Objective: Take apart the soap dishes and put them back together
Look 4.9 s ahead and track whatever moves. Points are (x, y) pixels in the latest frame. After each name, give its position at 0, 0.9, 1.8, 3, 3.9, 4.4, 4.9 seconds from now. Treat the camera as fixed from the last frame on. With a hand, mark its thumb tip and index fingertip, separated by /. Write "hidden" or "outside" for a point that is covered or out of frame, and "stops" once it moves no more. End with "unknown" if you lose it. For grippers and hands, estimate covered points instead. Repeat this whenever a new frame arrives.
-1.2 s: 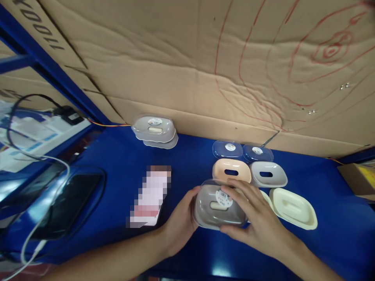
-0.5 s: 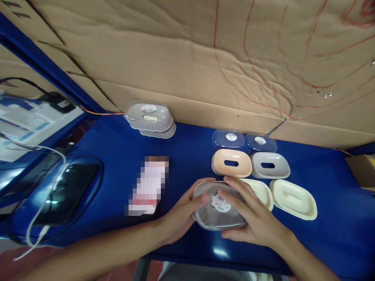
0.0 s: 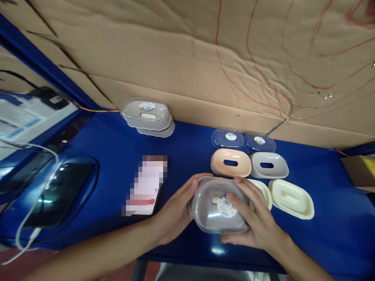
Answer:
clear lid with sticker: (220, 207) (220, 203) (221, 196) (222, 204) (216, 186) (189, 149) (192, 148)
taupe slotted soap tray: (219, 205) (220, 194) (221, 187) (221, 194) (215, 180) (189, 152) (192, 151)
cream soap dish base: (216, 201) (221, 192) (221, 187) (222, 194) (215, 179) hidden hidden
cream soap dish base: (261, 193) (261, 193) (261, 193) (261, 193) (261, 193) (261, 193) (250, 191)
left hand: (199, 176)/(212, 179) (209, 211)/(207, 173) (214, 215)/(213, 178) (212, 224)/(210, 185) (203, 183)/(195, 162) (177, 144)/(171, 135) (189, 161)/(178, 134)
right hand: (221, 240)/(229, 197) (238, 213)/(238, 173) (239, 213)/(240, 169) (242, 226)/(244, 177) (236, 207)/(249, 171) (229, 197)/(222, 182) (227, 207)/(220, 202)

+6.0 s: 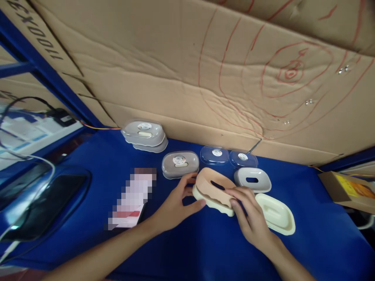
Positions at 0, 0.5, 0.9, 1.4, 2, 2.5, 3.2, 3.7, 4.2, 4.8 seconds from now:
peach slotted soap tray: (216, 187) (213, 193) (208, 194) (208, 194) (205, 195) (207, 193) (202, 193) (199, 196) (203, 200) (199, 198)
cream soap dish base: (213, 203) (211, 203) (205, 186) (202, 202) (200, 204) (202, 203) (200, 189) (195, 188) (202, 183) (196, 193)
left hand: (207, 202)/(201, 176) (198, 194)/(199, 177) (200, 197)/(201, 181) (194, 186)/(205, 189) (193, 182)/(206, 191) (191, 180)/(208, 190) (191, 181)/(201, 185) (191, 185)/(199, 181) (199, 199)/(199, 189) (192, 184)/(197, 186)
right hand: (235, 202)/(227, 191) (228, 219)/(211, 209) (221, 229)/(206, 223) (222, 225)/(210, 220) (214, 234)/(212, 210) (220, 220)/(215, 208) (220, 209)/(214, 190) (219, 179)/(215, 166) (218, 201)/(215, 181) (223, 182)/(220, 168)

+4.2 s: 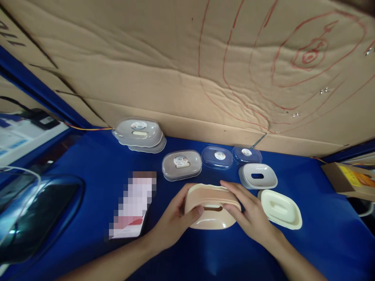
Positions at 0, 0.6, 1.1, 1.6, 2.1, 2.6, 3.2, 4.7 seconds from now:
clear lid with sticker: (217, 157) (217, 157) (231, 174) (207, 203) (206, 204) (208, 202) (217, 180) (219, 167)
peach slotted soap tray: (212, 208) (206, 203) (207, 206) (204, 203) (204, 201) (206, 202) (216, 182) (219, 168)
cream soap dish base: (211, 193) (205, 203) (207, 205) (203, 202) (203, 199) (205, 201) (215, 182) (216, 168)
cream soap dish base: (281, 209) (281, 209) (281, 209) (281, 209) (281, 209) (281, 209) (281, 209) (217, 213)
left hand: (206, 205)/(205, 192) (196, 188)/(202, 188) (192, 186)/(204, 189) (193, 183)/(203, 187) (198, 186)/(202, 186) unknown
right hand: (225, 203)/(220, 183) (227, 181)/(223, 167) (227, 190)/(231, 170) (212, 224)/(210, 198) (213, 223)/(209, 199) (214, 223)/(210, 196) (228, 198)/(218, 186) (225, 236)/(218, 201)

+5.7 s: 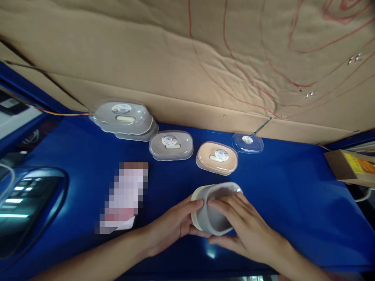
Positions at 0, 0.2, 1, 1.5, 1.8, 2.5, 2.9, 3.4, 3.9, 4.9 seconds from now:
clear lid with sticker: (171, 144) (171, 144) (171, 144) (171, 144) (171, 144) (171, 144) (171, 144) (171, 144) (171, 144) (179, 154)
taupe slotted soap tray: (171, 147) (171, 147) (171, 147) (171, 147) (171, 147) (171, 147) (171, 147) (171, 147) (171, 147) (180, 157)
clear lid with sticker: (248, 142) (248, 142) (248, 153) (259, 156) (215, 198) (212, 198) (211, 198) (269, 174) (259, 168) (259, 158)
light gray slotted soap tray: (220, 208) (217, 205) (213, 205) (210, 199) (209, 198) (208, 199) (209, 199) (266, 178) (257, 170) (258, 160)
cream soap dish base: (197, 205) (194, 207) (214, 202) (211, 197) (208, 195) (207, 196) (206, 197) (266, 178) (257, 170) (255, 160)
left hand: (204, 198)/(216, 196) (207, 204)/(216, 196) (205, 200)/(212, 192) (199, 190)/(209, 187) (196, 183)/(211, 185) (207, 203)/(211, 182) (202, 197)/(208, 184) (194, 181)/(197, 180) (170, 163)/(174, 150) (179, 172)/(180, 159)
right hand: (211, 237)/(209, 203) (206, 246)/(205, 206) (244, 167)/(251, 150) (251, 170)/(261, 151) (220, 225)/(221, 185) (218, 227)/(216, 188) (216, 224)/(213, 187) (272, 194)/(273, 167) (260, 181)/(263, 161) (246, 165)/(249, 154)

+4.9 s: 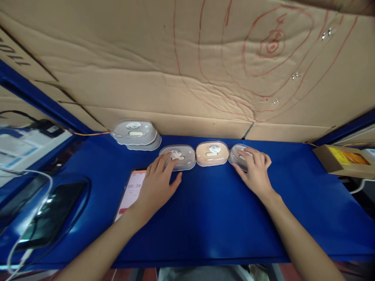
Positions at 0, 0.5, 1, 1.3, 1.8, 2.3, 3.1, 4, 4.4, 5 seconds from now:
clear lid with sticker: (178, 157) (180, 159) (187, 176) (179, 170) (179, 164) (176, 156) stops
taupe slotted soap tray: (179, 159) (180, 161) (192, 191) (192, 194) (197, 199) (200, 192) (191, 189) (186, 176) (179, 175) (179, 175)
cream soap dish base: hidden hidden (193, 189) (193, 193) (197, 199) (201, 197) (215, 220) (203, 210) (196, 210) (190, 226)
clear lid with sticker: (212, 152) (212, 152) (212, 152) (212, 152) (212, 152) (212, 152) (212, 152) (212, 152) (212, 152) (223, 164)
peach slotted soap tray: (212, 155) (212, 155) (212, 155) (212, 155) (212, 155) (212, 155) (212, 155) (212, 155) (212, 155) (222, 166)
cream soap dish base: (211, 155) (211, 155) (211, 155) (211, 155) (211, 155) (211, 155) (211, 155) (211, 155) (211, 155) (222, 167)
left hand: (179, 172)/(178, 161) (180, 173)/(179, 156) (191, 188)/(184, 168) (184, 179)/(178, 163) (187, 179)/(187, 161) (200, 213)/(200, 180) (187, 206)/(192, 185) (189, 191)/(187, 175) (196, 203)/(200, 181) (194, 197)/(201, 183)
right hand: (236, 162)/(237, 153) (241, 163)/(240, 161) (208, 205)/(205, 177) (209, 212)/(203, 195) (210, 213)/(206, 201) (211, 205)/(211, 172) (234, 242)/(215, 185) (226, 216)/(207, 200) (217, 184)/(215, 162) (225, 179)/(229, 157)

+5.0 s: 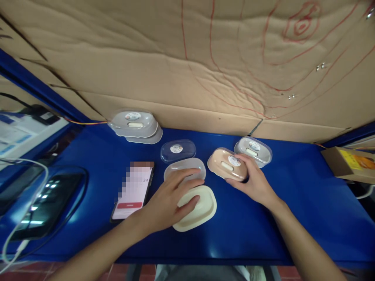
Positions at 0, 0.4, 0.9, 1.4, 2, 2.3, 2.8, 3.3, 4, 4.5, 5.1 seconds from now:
cream soap dish base: (196, 208) (196, 208) (196, 208) (196, 208) (196, 208) (196, 208) (196, 208) (196, 208) (199, 201) stops
clear lid with sticker: (229, 163) (216, 186) (220, 150) (211, 146) stops
peach slotted soap tray: (227, 165) (214, 190) (214, 202) (214, 200) (230, 182) (231, 168) (221, 168) stops
cream soap dish base: (227, 166) (214, 190) (213, 201) (212, 197) (208, 200) (215, 215) (214, 204) (234, 220) (232, 198) stops
clear lid with sticker: (254, 150) (254, 150) (254, 150) (254, 150) (254, 150) (254, 150) (254, 150) (254, 150) (254, 150) (252, 149) (239, 160)
light gray slotted soap tray: (253, 152) (253, 152) (253, 152) (253, 152) (253, 152) (253, 152) (253, 152) (253, 152) (253, 152) (251, 151) (235, 158)
cream soap dish base: (252, 152) (252, 152) (252, 152) (252, 152) (252, 152) (252, 152) (252, 152) (252, 152) (252, 152) (251, 152) (235, 159)
left hand: (197, 197)/(205, 183) (189, 166)/(220, 174) (198, 183)/(211, 178) (196, 181)/(210, 176) (194, 177)/(213, 179) (203, 188)/(222, 194) (203, 185)/(223, 193) (218, 231)/(223, 199) (206, 212)/(213, 182) (209, 221)/(215, 189) (204, 236)/(220, 199)
right hand: (229, 179)/(234, 156) (226, 218)/(222, 174) (223, 164)/(224, 147) (225, 197)/(214, 165) (235, 210)/(233, 170) (232, 183)/(238, 159) (231, 216)/(224, 175) (235, 205)/(225, 202) (235, 191)/(227, 186) (248, 162)/(262, 142) (231, 175)/(256, 153)

